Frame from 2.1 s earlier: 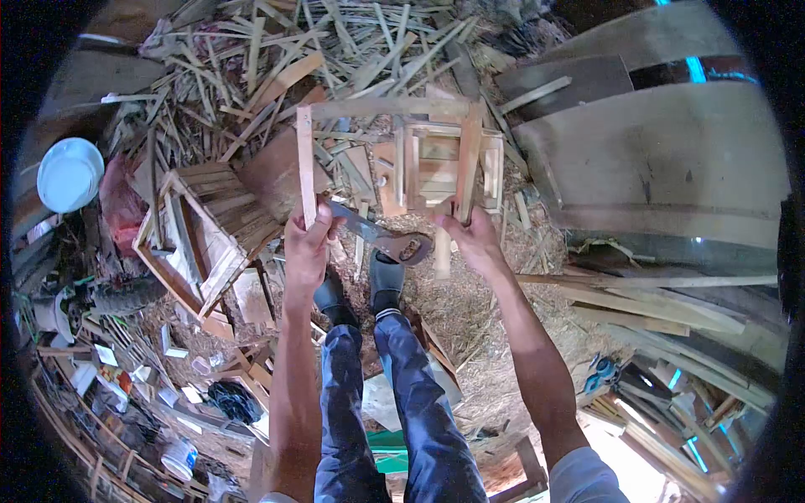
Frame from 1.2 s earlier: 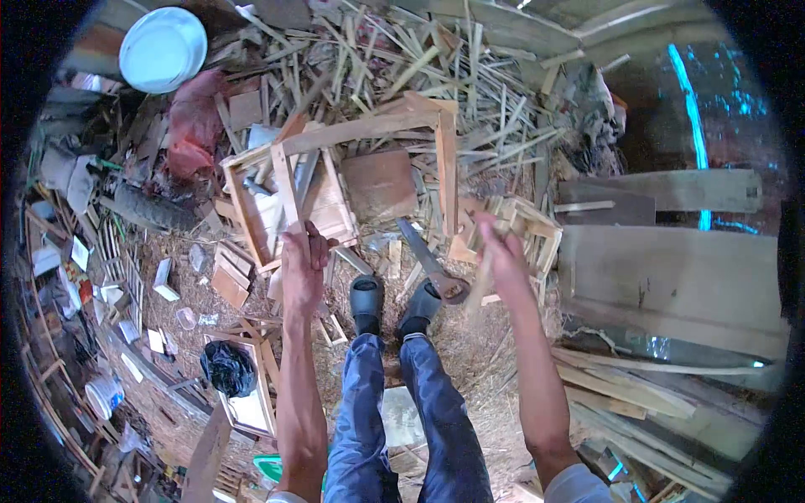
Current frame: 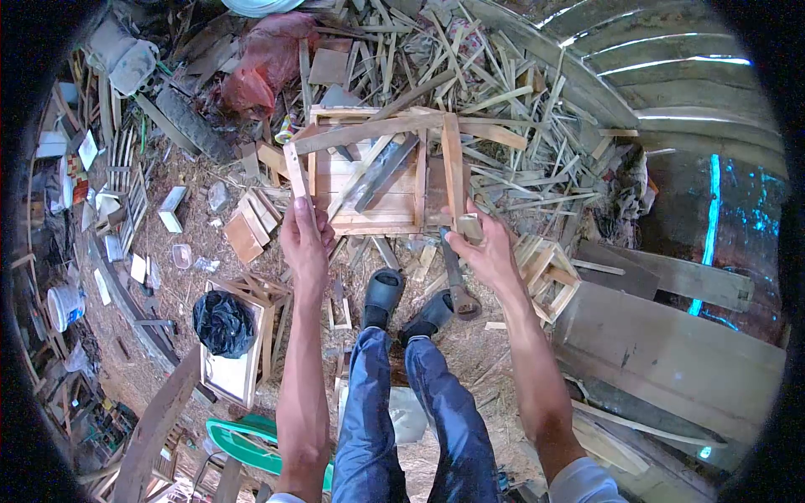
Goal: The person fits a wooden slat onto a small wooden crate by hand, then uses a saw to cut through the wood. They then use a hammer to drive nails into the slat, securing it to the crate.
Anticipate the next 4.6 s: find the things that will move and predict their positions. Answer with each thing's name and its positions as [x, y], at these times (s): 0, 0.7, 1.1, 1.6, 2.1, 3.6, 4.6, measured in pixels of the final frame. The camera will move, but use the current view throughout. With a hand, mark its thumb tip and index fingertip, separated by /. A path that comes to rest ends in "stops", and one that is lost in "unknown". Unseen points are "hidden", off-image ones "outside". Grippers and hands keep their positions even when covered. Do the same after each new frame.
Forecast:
wooden frame with two side rails and a crossbar: [372, 131] [411, 141] [370, 145] [365, 161] stops
wooden slat: [469, 228] [484, 242] [446, 226] [457, 236] [416, 216] [368, 176] [367, 147]
left hand: [299, 197]/[319, 200] [333, 191]/[350, 197] [310, 195]/[310, 180] [309, 200]/[302, 187] [298, 206]/[285, 194] [306, 182]/[303, 173] [308, 152]/[300, 139]
right hand: [451, 234]/[457, 195] [461, 248]/[473, 215] [426, 223]/[445, 194] [464, 227]/[463, 220] [466, 218]/[469, 207] [433, 179]/[439, 168] [434, 155]/[438, 141]

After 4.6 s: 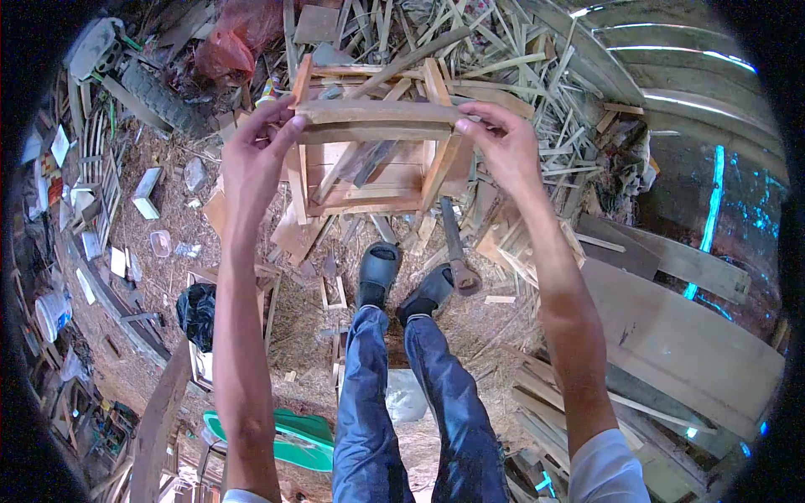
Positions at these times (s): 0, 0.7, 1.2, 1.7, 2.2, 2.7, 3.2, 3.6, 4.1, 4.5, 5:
wooden slat: [376, 112] [375, 119] [375, 118] [374, 120] [373, 121] [373, 122] [374, 121] [378, 123] [391, 124] [510, 236] [452, 248]
hand saw with a brown handle: [455, 251] [455, 251] [455, 251] [455, 251] [455, 251] [455, 251] [455, 251] [455, 251] [455, 251] [463, 257] [440, 245]
left hand: [301, 119]/[289, 102] [286, 128]/[277, 98] [270, 142]/[263, 97] [267, 148]/[262, 102] [272, 147]/[263, 105] [274, 148]/[264, 108] [417, 112]/[414, 88] [433, 138]/[428, 106] [424, 138]/[430, 106] [510, 244]/[513, 221] [456, 255]/[449, 247]
right hand: [458, 124]/[462, 107] [460, 127]/[457, 109] [464, 126]/[458, 107] [462, 128]/[455, 111] [457, 129]/[454, 113] [457, 131]/[456, 114] [457, 132]/[456, 114] [459, 134]/[460, 116] [491, 215]/[495, 200] [488, 265]/[492, 256] [456, 281]/[464, 281]

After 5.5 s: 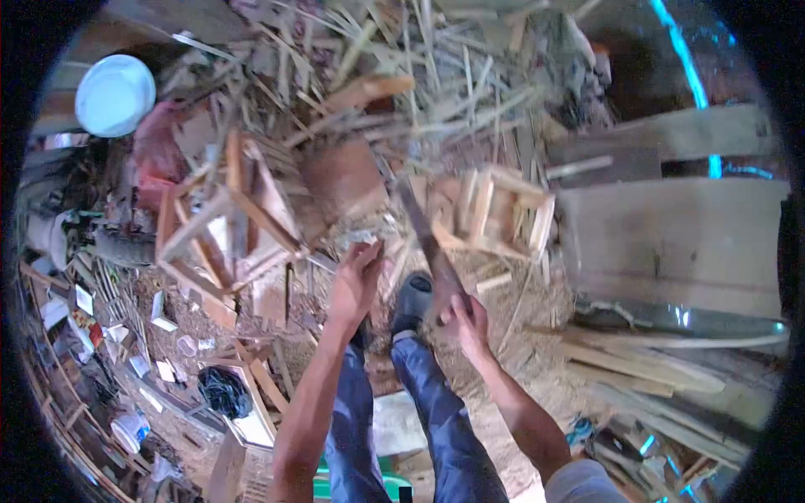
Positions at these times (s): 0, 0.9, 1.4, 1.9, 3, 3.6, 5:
wooden slat: [366, 249] [189, 210] [189, 216] [189, 217] stops
hand saw with a brown handle: [431, 255] [240, 98] [236, 104] [229, 114] [234, 116] stops
left hand: [380, 260]/[381, 241] [199, 211]/[192, 184] [155, 238]/[158, 222] [157, 251]/[155, 235] [162, 266]/[150, 249] [159, 259]/[152, 244] [149, 255]/[148, 240]
right hand: [456, 292]/[451, 304] [217, 186]/[227, 159] [239, 183]/[245, 165] [229, 187]/[234, 166] [234, 191]/[232, 170] [230, 191]/[231, 177] [228, 189]/[229, 174]

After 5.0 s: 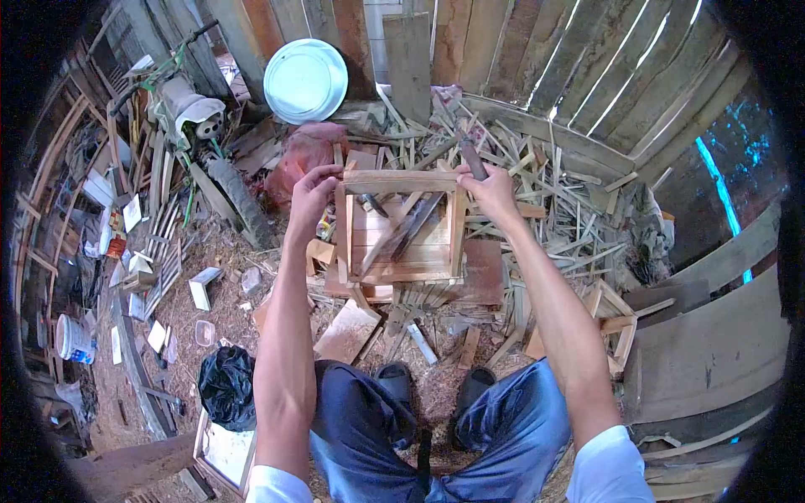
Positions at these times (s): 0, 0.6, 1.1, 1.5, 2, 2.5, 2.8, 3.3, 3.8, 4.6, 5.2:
hand saw with a brown handle: [467, 147] [466, 145] [472, 149] [471, 151] [508, 135] [507, 195] [494, 209] [476, 230] [467, 245] [473, 259] [469, 223]
left hand: [334, 173]/[341, 164] [454, 179]/[443, 165] [455, 179]/[438, 169] [459, 176]/[438, 170] [455, 177]/[442, 171] [446, 178]/[437, 171] [449, 179]/[440, 173] [444, 178]/[440, 174] [452, 175]/[437, 171] [455, 172]/[437, 173] [448, 173]/[430, 170]
right hand: [460, 176]/[460, 169] [461, 175]/[462, 168] [463, 177]/[466, 170] [460, 176]/[464, 172] [494, 148]/[496, 165] [512, 230]/[509, 262] [499, 242]/[493, 270] [471, 263]/[472, 287] [457, 283]/[460, 307] [472, 297]/[473, 323] [465, 258]/[469, 287]

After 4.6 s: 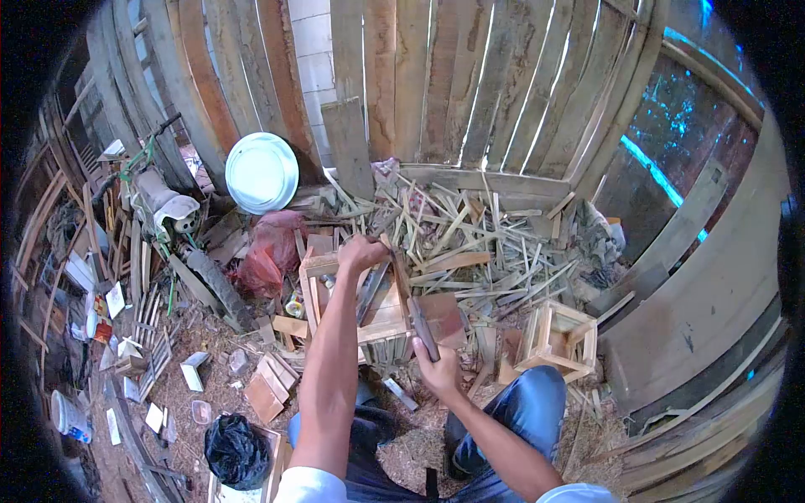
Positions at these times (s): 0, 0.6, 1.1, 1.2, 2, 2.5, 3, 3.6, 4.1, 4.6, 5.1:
wooden frame with two side rails and a crossbar: [348, 264] [348, 264] [348, 264] [348, 264] [348, 264] [348, 264] [348, 264] [352, 266] [473, 222] [485, 296] [499, 302]
wooden slat: [346, 258] [347, 257] [346, 257] [347, 257] [349, 258] [348, 256] [349, 257] [350, 257] [479, 213] [486, 290] [470, 296]
hand saw with a brown handle: [413, 308] [403, 281] [408, 303] [407, 291] [402, 283] [400, 282] [411, 320] [458, 211] [537, 218] [533, 275] [516, 257]
left hand: [390, 242]/[378, 245] [386, 244]/[374, 244] [387, 247]/[382, 244] [390, 250]/[384, 248] [393, 253]/[386, 248] [389, 252]/[383, 245] [386, 248]/[385, 242] [383, 265]/[383, 243] [508, 234]/[511, 217] [505, 301]/[509, 291] [493, 291]/[488, 282]
right hand: [416, 337]/[426, 358] [404, 308]/[415, 331] [403, 328]/[412, 349] [406, 316]/[414, 339] [398, 305]/[405, 328] [397, 311]/[403, 333] [408, 345]/[416, 363] [460, 248]/[461, 267] [525, 238]/[528, 258] [521, 298]/[526, 299] [519, 269]/[520, 278]

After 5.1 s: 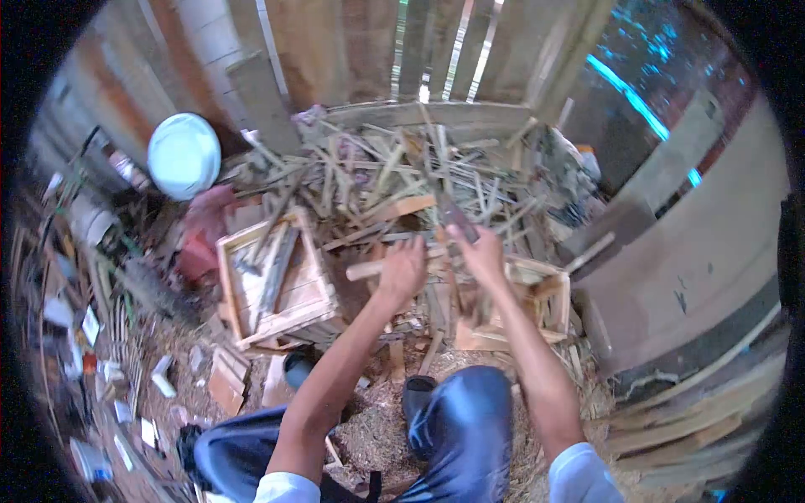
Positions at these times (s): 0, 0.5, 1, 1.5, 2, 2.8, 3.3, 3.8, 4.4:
wooden frame with two side rails and a crossbar: [434, 267] [400, 273] stops
wooden slat: [396, 262] [299, 305] [296, 305] [299, 305] [291, 300] [297, 295] stops
hand saw with a brown handle: [448, 207] [348, 252] [338, 242] [350, 279] [353, 293] [354, 290] [350, 291] [344, 295] [360, 320]
left hand: [424, 253]/[418, 241] [324, 296]/[322, 278] [319, 293]/[310, 277] [318, 284]/[308, 272] [320, 284]/[309, 275] [317, 284]/[308, 276] [321, 286]/[311, 273] [330, 275]/[311, 272] [331, 273]/[316, 269]
right hand: [452, 224]/[457, 234] [383, 292]/[389, 308] [385, 261]/[404, 281] [383, 315]/[389, 333] [379, 328]/[387, 345] [382, 332]/[386, 354] [373, 332]/[381, 349] [361, 337]/[375, 359] [369, 354]/[384, 371]

